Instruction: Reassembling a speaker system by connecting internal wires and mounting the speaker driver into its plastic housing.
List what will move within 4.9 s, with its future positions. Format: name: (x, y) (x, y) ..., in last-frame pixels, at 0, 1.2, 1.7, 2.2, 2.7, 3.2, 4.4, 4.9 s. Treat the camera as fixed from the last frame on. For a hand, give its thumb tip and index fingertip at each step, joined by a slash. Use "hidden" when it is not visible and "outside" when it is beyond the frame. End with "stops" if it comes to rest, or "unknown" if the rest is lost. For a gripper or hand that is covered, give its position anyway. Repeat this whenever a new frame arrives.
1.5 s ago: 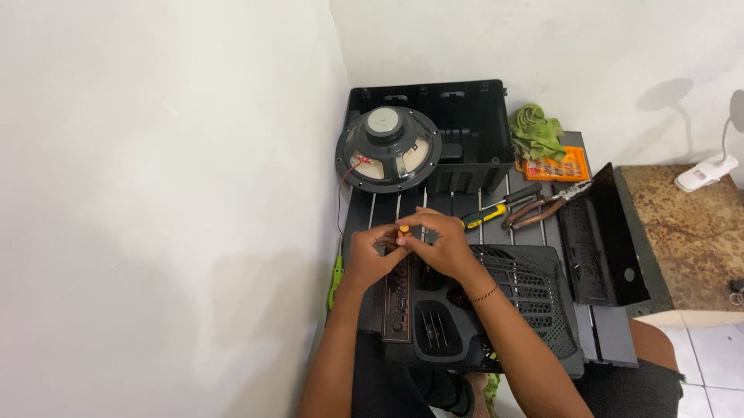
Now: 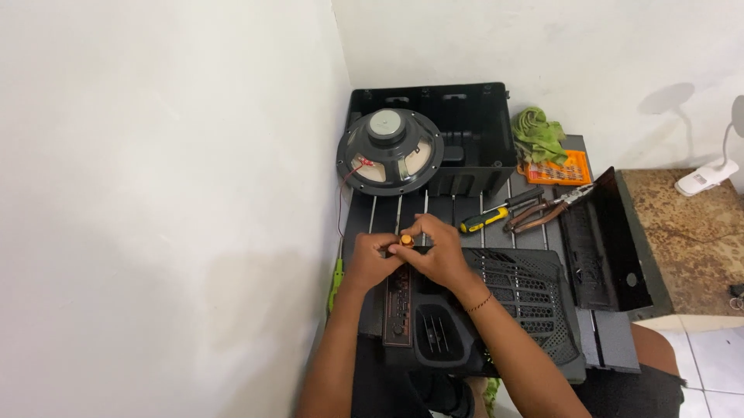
left hand: (410, 241)/(402, 257) (416, 244)/(413, 250) (410, 240)/(405, 253) (410, 244)/(406, 248) (410, 245)/(404, 258) (409, 244)/(401, 254) (404, 246)/(400, 260) (365, 304)/(366, 296)

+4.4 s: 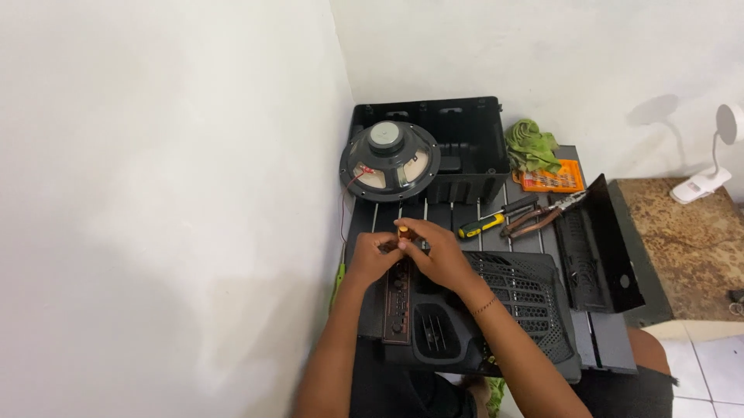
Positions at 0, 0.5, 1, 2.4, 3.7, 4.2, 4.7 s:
small orange screwdriver: (403, 233) (398, 237) (420, 252) (443, 314) (381, 308) (375, 312) (382, 309)
left hand: (404, 244)/(400, 257) (368, 300)/(368, 293) (436, 367)/(386, 307) (415, 349)/(415, 346) (386, 332)/(382, 319) (387, 317)/(380, 310) (387, 326)/(384, 314)
right hand: (400, 244)/(398, 221) (403, 252)/(399, 242) (416, 268)/(412, 257) (436, 330)/(432, 314) (385, 322)/(383, 311) (389, 315)/(373, 287) (373, 325)/(384, 307)

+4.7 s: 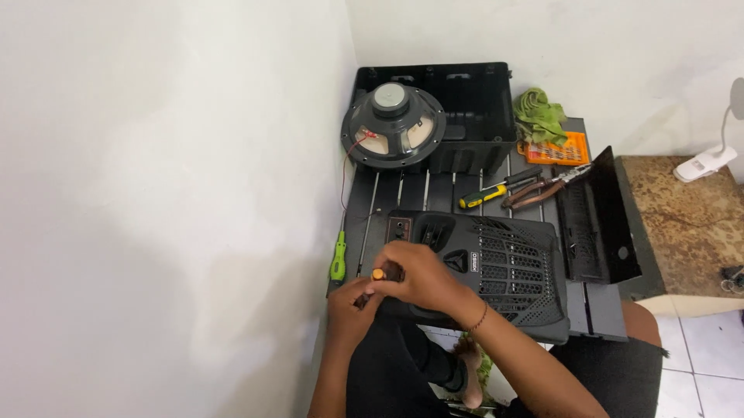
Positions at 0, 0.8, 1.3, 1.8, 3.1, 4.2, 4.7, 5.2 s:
left hand: (383, 294)/(381, 284) (383, 293)/(381, 283) (383, 292)/(382, 288) (394, 312)/(386, 286) (390, 312)/(385, 317) (395, 308)/(398, 315) stops
right hand: (370, 291)/(381, 273) (369, 282)/(366, 267) (369, 293)/(360, 275) (369, 295)/(367, 281) (380, 281)/(360, 271) (379, 282)/(363, 268) (379, 289)/(354, 275) (375, 279)/(364, 262)

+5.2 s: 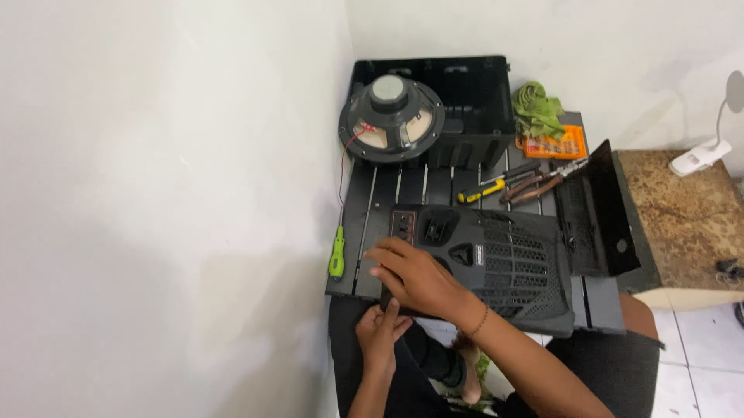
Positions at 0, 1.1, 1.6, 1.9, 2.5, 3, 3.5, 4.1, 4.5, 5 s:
small orange screwdriver: (380, 269) (382, 266) (383, 269) (380, 272) (378, 278) (382, 274) (380, 281) (384, 267) (385, 270) (457, 289)
left hand: (394, 304)/(398, 310) (394, 307)/(398, 313) (392, 306)/(394, 312) (390, 305)/(393, 311) (390, 307)/(393, 311) (391, 309)/(393, 314) (392, 313)/(393, 315) (391, 308)/(395, 314) (391, 308)/(395, 313) (408, 327)/(405, 301)
right hand: (379, 274)/(367, 257) (382, 271)/(370, 251) (381, 277)/(369, 257) (373, 282)/(374, 260) (377, 285)/(367, 270) (380, 282)/(366, 273) (378, 289)/(367, 275) (381, 284)/(375, 254) (387, 286)/(375, 254) (446, 305)/(465, 266)

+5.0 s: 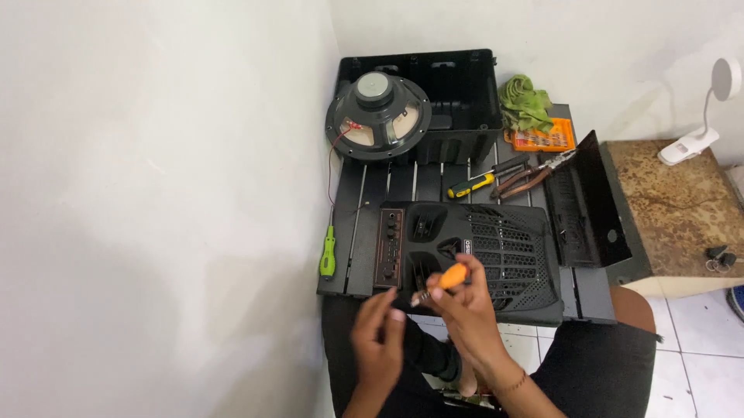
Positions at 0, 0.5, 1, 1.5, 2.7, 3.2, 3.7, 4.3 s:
small orange screwdriver: (446, 281) (471, 330) (459, 328) (456, 316) (532, 189) (522, 151) (551, 141) (551, 141)
left hand: (400, 320)/(396, 295) (451, 326)/(458, 319) (449, 315)/(455, 308) (448, 309)/(455, 304) unknown
right hand: (437, 297)/(455, 259) (461, 330)/(456, 322) (445, 349)/(439, 317) (443, 343)/(443, 314) (519, 197)/(512, 183) (531, 146)/(532, 159) (555, 234)/(561, 227) (540, 306)/(552, 286)

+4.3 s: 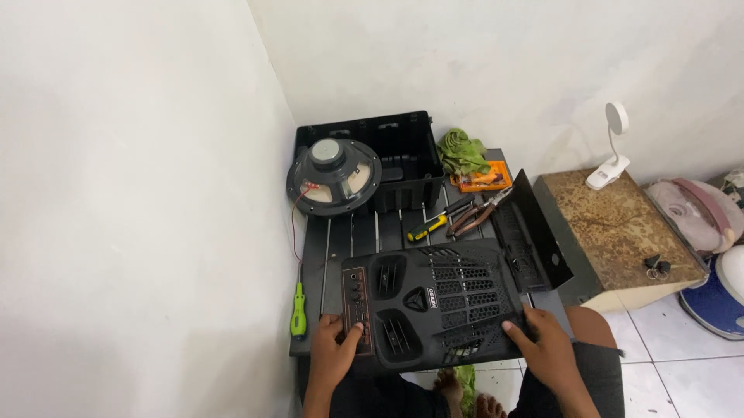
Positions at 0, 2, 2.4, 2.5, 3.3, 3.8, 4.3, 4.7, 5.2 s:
black speaker front panel with grille: (434, 304) (415, 298) stops
round speaker driver: (334, 176) (334, 176) (337, 188) (336, 187) (375, 210) (466, 310) (455, 301) (462, 307) (479, 313)
left hand: (360, 328)/(362, 328) (321, 246)/(323, 238) (331, 223)/(331, 211) (331, 223)/(327, 209) (357, 273)/(346, 243) (399, 324)/(413, 317) (390, 288)/(393, 266) (410, 316)/(416, 296) (444, 338)/(450, 321)

